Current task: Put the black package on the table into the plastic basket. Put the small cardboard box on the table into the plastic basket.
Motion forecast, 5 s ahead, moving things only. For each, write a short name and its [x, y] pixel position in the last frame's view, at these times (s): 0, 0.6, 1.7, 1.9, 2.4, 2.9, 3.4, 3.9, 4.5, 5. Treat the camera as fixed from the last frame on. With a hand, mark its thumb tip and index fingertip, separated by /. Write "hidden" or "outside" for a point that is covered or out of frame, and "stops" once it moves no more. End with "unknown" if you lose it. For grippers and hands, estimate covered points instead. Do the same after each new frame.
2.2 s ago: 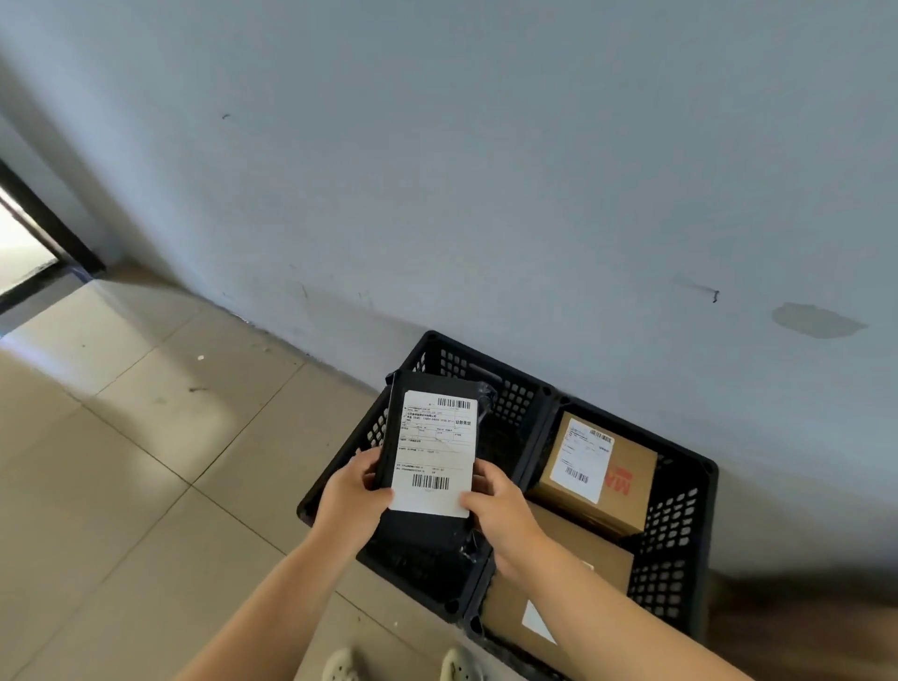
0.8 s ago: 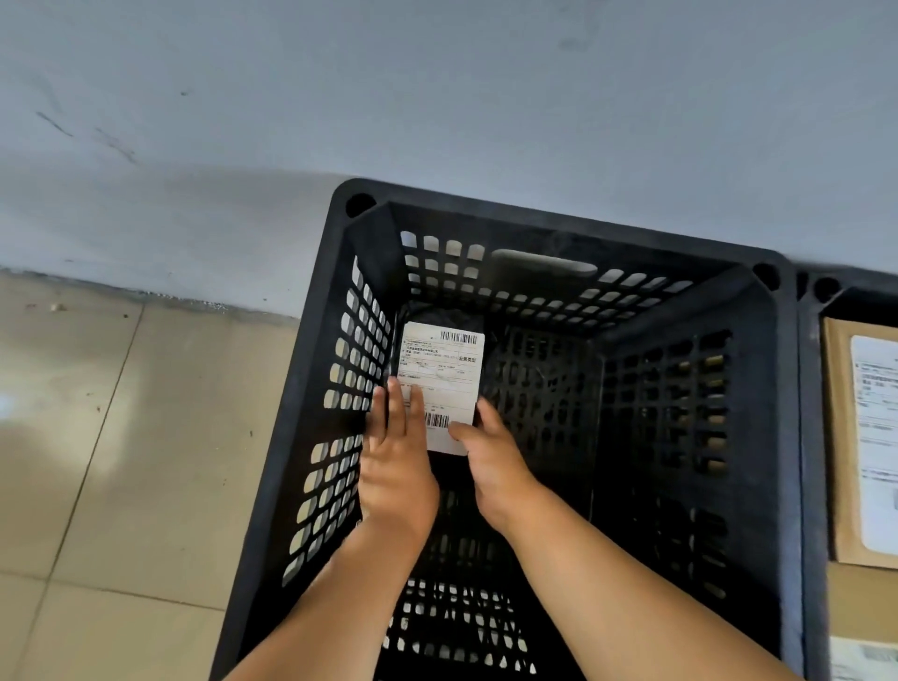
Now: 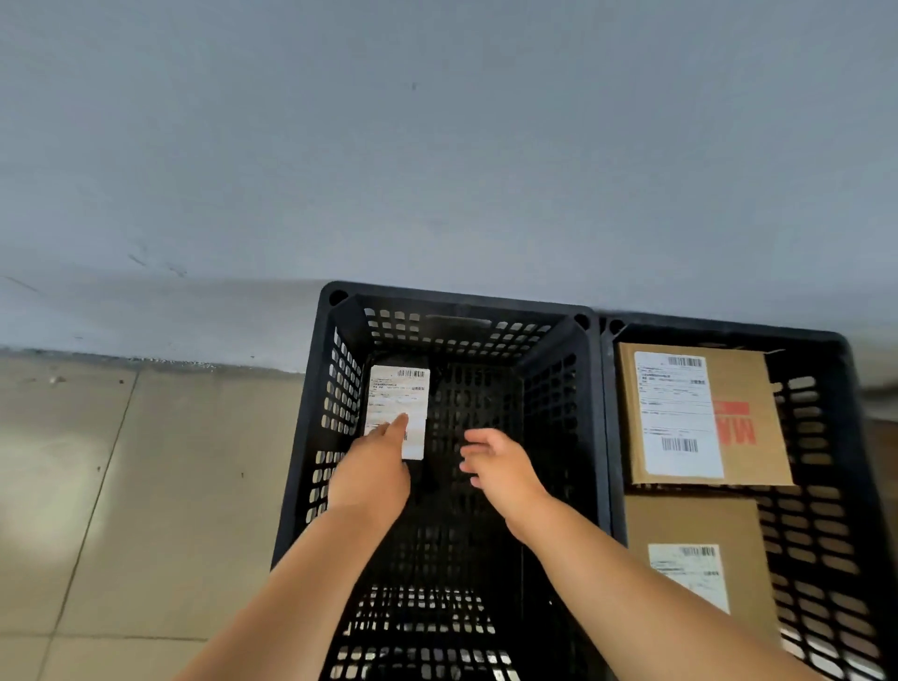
left hand: [394, 452]/[401, 398] [713, 493]/[732, 365] unknown
right hand: [472, 458]/[464, 432] outside unknown

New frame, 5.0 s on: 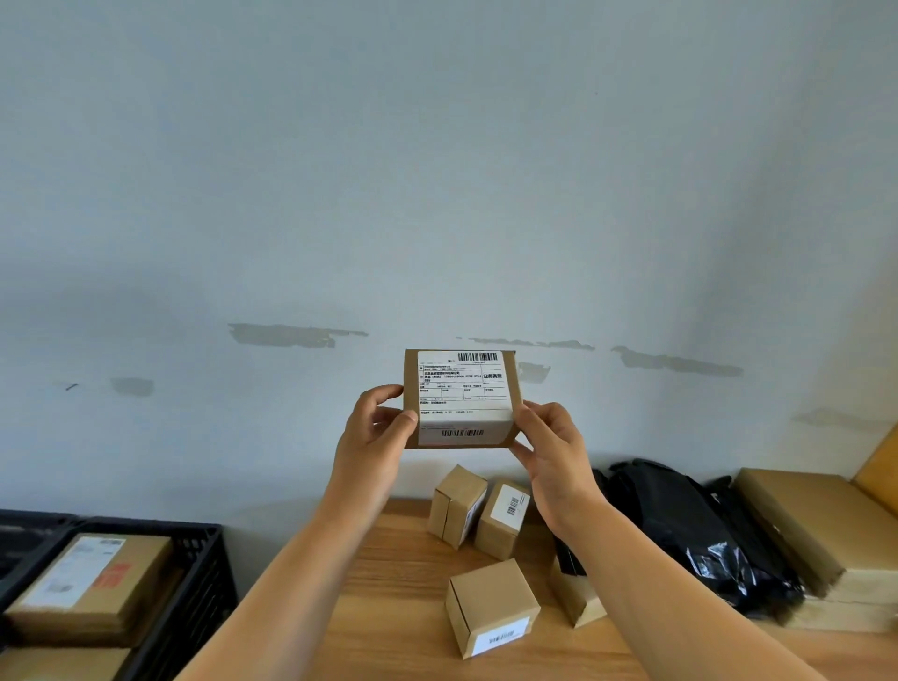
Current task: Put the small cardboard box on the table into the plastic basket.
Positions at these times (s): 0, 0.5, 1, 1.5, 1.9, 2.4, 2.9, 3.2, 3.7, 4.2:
small cardboard box with label: [462, 399] [449, 386] [347, 404] [72, 516] outside outside outside outside outside outside
left hand: [413, 411]/[409, 390] [394, 410]/[392, 382] [277, 433]/[275, 405] outside outside outside outside outside outside outside
right hand: [517, 410]/[520, 422] [496, 418]/[503, 423] [382, 431]/[389, 433] [142, 523]/[152, 515] outside outside outside outside outside outside

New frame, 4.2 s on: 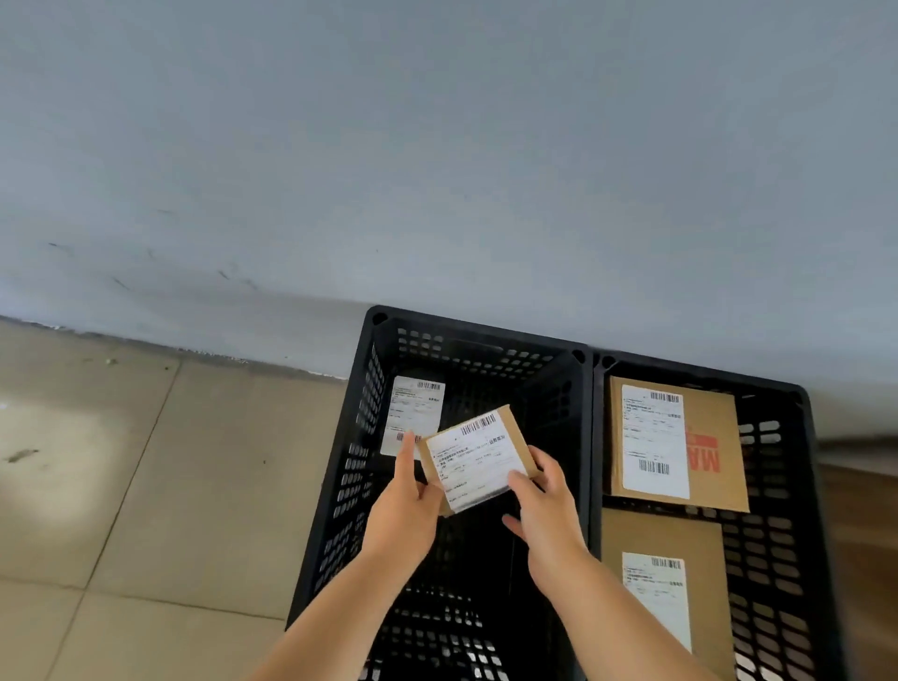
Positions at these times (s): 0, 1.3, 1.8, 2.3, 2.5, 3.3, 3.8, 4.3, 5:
small cardboard box with label: [476, 459] [465, 407] [462, 409] [467, 408] [467, 408] [467, 408] [467, 408] hidden hidden
left hand: [435, 480]/[406, 428] [436, 451]/[451, 406] [432, 472]/[421, 409] [431, 441]/[432, 393] [439, 457]/[441, 409] outside unknown
right hand: [511, 470]/[521, 442] [472, 434]/[486, 405] [469, 431]/[489, 398] [481, 439]/[497, 404] [499, 467]/[497, 430] outside unknown

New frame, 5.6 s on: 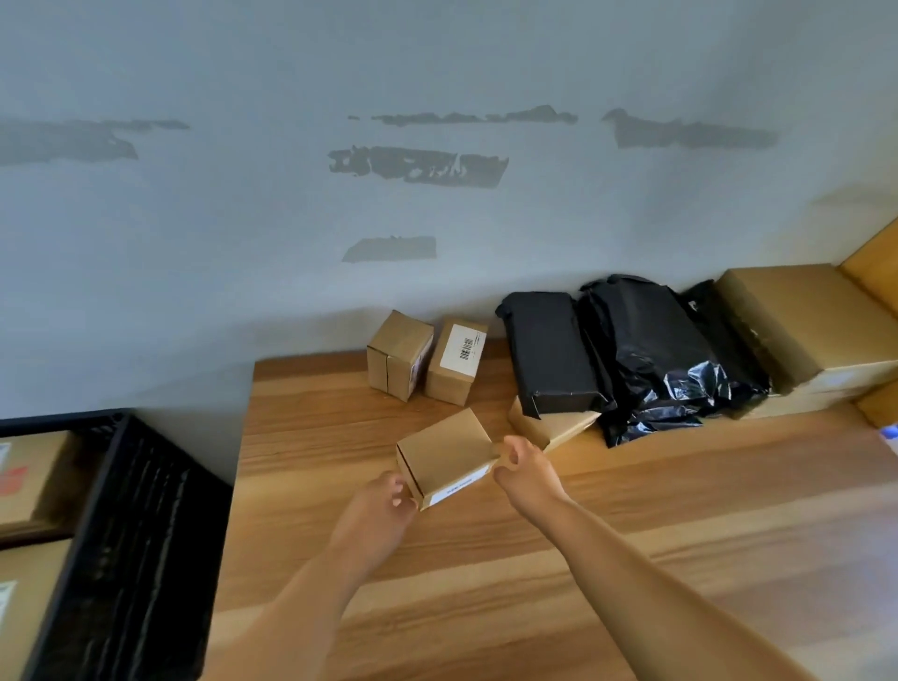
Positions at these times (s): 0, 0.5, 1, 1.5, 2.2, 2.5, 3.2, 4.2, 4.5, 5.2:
small cardboard box with label: [446, 458] [438, 448] [402, 360] [336, 226] [273, 165] [266, 133] [283, 125] [287, 74] [325, 67] [311, 165]
left hand: [410, 499]/[412, 477] [410, 471]/[375, 428] [344, 394]/[338, 349] [238, 304]/[240, 235] [183, 233]/[135, 115] [173, 177]/[125, 46] [154, 134]/[109, 47] [173, 135]/[118, 22] [189, 117]/[156, 82] [152, 166]/[148, 131]
right hand: [496, 466]/[502, 433] [475, 454]/[472, 417] [448, 355]/[440, 298] [391, 214]/[412, 143] [362, 245]/[307, 89] [352, 180]/[322, 111] [375, 105]/[333, 124] [312, 142]/[355, 80] [313, 144]/[399, 84] [368, 190]/[382, 128]

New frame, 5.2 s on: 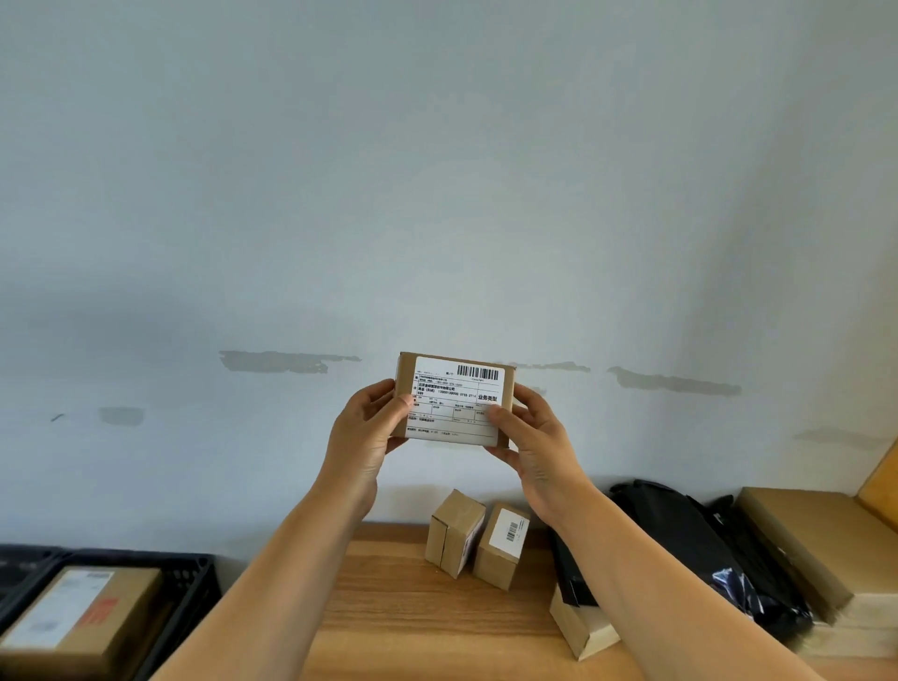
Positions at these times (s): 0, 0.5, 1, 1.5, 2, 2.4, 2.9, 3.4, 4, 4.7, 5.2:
small cardboard box with label: [455, 400] [283, 483] outside outside outside outside outside outside outside [16, 637] [24, 651]
left hand: [405, 401]/[400, 386] [210, 499]/[205, 487] outside outside outside outside outside outside outside stops
right hand: [483, 415]/[490, 390] [311, 495]/[321, 464] outside outside outside outside outside outside outside outside outside

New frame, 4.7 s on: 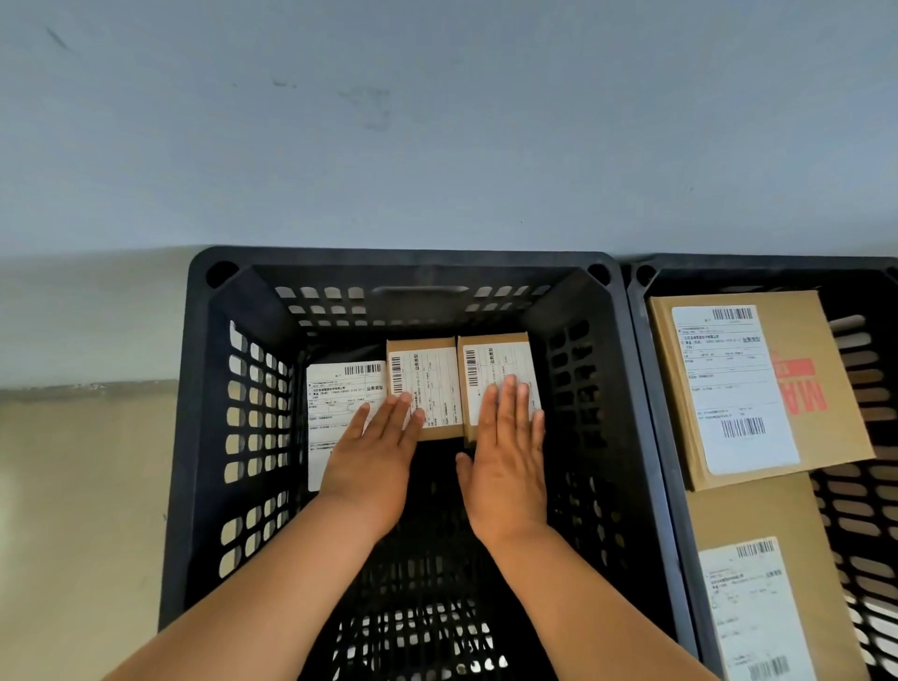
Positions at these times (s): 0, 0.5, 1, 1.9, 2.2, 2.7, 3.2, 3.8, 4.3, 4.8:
small cardboard box with label: [425, 388] [425, 388] [425, 388] [430, 414] [428, 395] stops
left hand: [396, 466]/[418, 390] [398, 463]/[421, 392] [396, 460]/[423, 391] [428, 440]/[428, 340] [420, 442]/[441, 360] [423, 464]/[415, 366] [396, 501]/[363, 400] [464, 561]/[412, 430] unknown
right hand: [465, 445]/[502, 382] [495, 447]/[486, 377] [483, 433]/[478, 380] [493, 430]/[487, 369] [490, 431]/[487, 369] [484, 440]/[483, 373] [463, 474]/[439, 396] [555, 517]/[523, 423] unknown

